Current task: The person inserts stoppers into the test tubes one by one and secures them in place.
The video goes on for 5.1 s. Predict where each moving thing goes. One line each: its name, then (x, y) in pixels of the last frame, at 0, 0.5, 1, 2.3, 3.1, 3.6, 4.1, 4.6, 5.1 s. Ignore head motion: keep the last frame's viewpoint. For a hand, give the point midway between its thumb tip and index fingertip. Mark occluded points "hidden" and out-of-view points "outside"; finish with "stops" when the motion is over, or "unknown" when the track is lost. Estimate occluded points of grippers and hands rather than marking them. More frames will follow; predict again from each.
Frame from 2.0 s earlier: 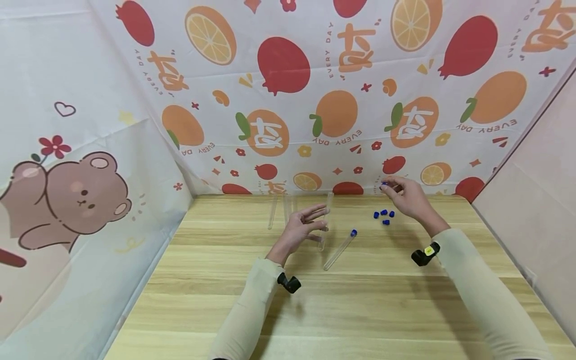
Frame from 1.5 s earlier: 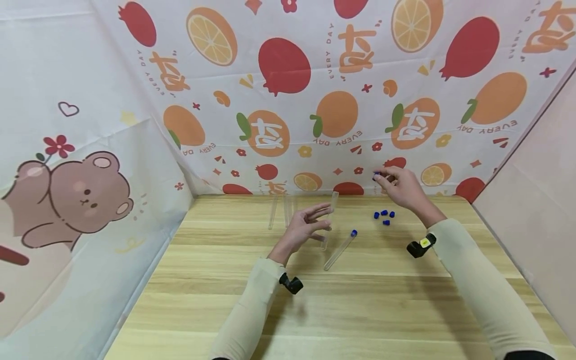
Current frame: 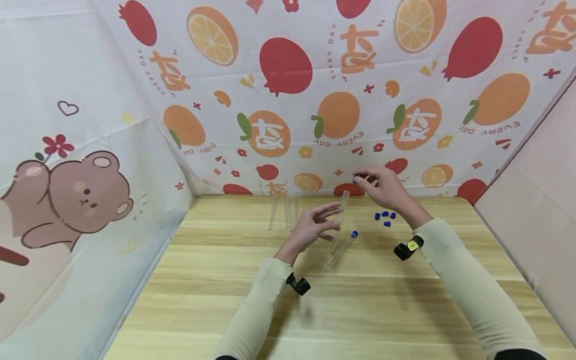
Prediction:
blue stopper: (356, 180) (354, 182) (351, 184) (350, 185) (350, 190) (349, 191) (352, 187) (352, 186) (351, 190)
right hand: (339, 179) (337, 181) (335, 182) (330, 189) (333, 193) (332, 194) (335, 190) (335, 189) (332, 193)

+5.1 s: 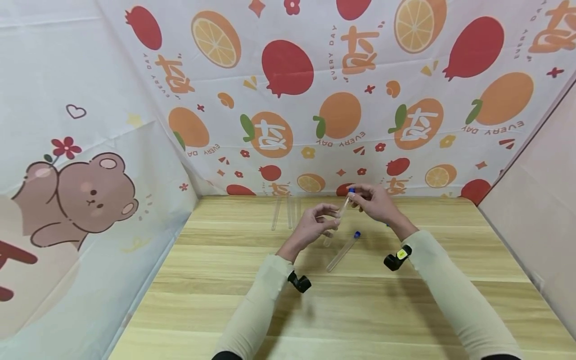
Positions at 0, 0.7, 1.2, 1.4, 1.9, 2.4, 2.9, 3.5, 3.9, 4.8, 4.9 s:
clear test tube: (340, 217) (335, 225) (332, 233) (333, 235) (332, 241) (332, 244) stops
blue stopper: (352, 190) (348, 203) (345, 212) (346, 217) (346, 224) stops
left hand: (325, 216) (321, 224) (317, 234) (318, 237) (318, 241) (319, 243) (321, 245) (321, 245) (320, 242) (310, 224) (308, 220)
right hand: (334, 193) (333, 204) (334, 212) (336, 216) (338, 223) (338, 226) (338, 228) (338, 226) (338, 224) (349, 202) (351, 201)

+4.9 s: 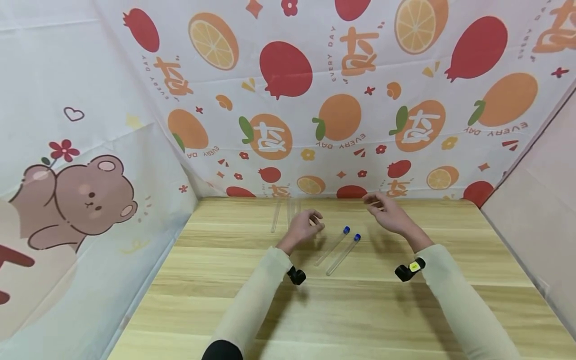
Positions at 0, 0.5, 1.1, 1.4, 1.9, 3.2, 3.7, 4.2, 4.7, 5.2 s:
clear test tube: (298, 207) hidden hidden hidden (303, 205) (312, 203) (316, 203) (317, 206) (317, 210) (317, 212)
left hand: (308, 223) (294, 211) (285, 203) (285, 205) (288, 211) (299, 201) (304, 198) (304, 202) stops
right hand: (351, 203) (364, 204) (384, 219) (392, 225) (397, 226) stops

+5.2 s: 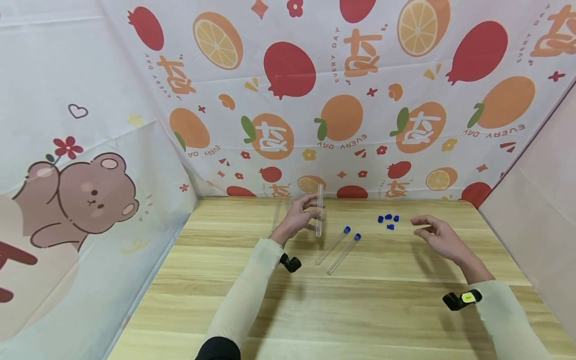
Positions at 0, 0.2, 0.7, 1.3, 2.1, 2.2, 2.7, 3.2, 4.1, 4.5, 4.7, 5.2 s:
blue stopper: (391, 227) (391, 227) (391, 227) (391, 227) (391, 227) (391, 227) (389, 228) (388, 229) (391, 218) (391, 205) (389, 200) (386, 190)
right hand: (399, 226) (399, 225) (396, 221) (388, 220) (378, 226) (378, 227) (375, 230) (374, 231) (378, 218) (377, 204) (376, 198) (373, 187)

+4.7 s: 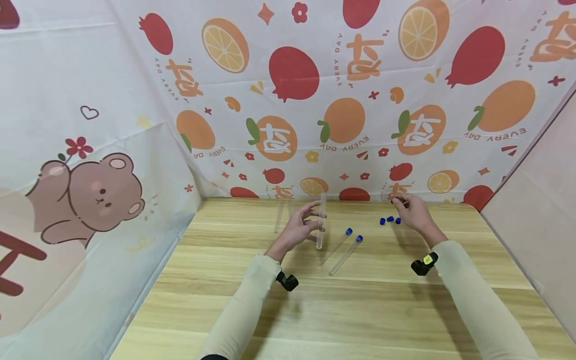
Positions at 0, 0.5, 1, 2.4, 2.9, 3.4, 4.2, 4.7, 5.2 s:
clear test tube: (321, 221) (323, 221) (326, 223) (335, 225) (337, 225) (340, 223) stops
blue stopper: (392, 200) (388, 190) (381, 185) (362, 186) (356, 186) (352, 190) stops
left hand: (308, 212) (310, 213) (315, 214) (324, 217) (327, 216) (331, 216) stops
right hand: (379, 198) (375, 188) (368, 182) (347, 182) (341, 184) (338, 187) (337, 191) (335, 196) (334, 199)

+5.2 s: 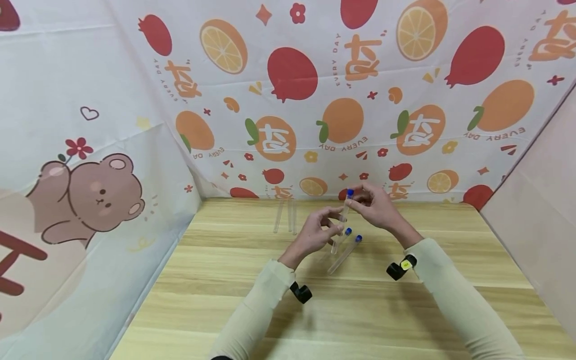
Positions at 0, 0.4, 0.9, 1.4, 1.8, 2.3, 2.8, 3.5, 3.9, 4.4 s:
clear test tube: (341, 223) (343, 225) (345, 224) (345, 220) (344, 219) (344, 220) (335, 221) (328, 225) (326, 231) (326, 235)
blue stopper: (350, 193) (353, 195) (354, 194) (351, 190) (352, 188) (348, 190) (343, 193) (339, 202) (339, 211) (339, 216)
left hand: (330, 218) (332, 221) (334, 219) (332, 215) (332, 216) (331, 218) (321, 221) (315, 225) (314, 231) (313, 234)
right hand: (332, 198) (335, 200) (336, 199) (335, 194) (334, 192) (330, 194) (324, 197) (323, 206) (327, 211) (331, 217)

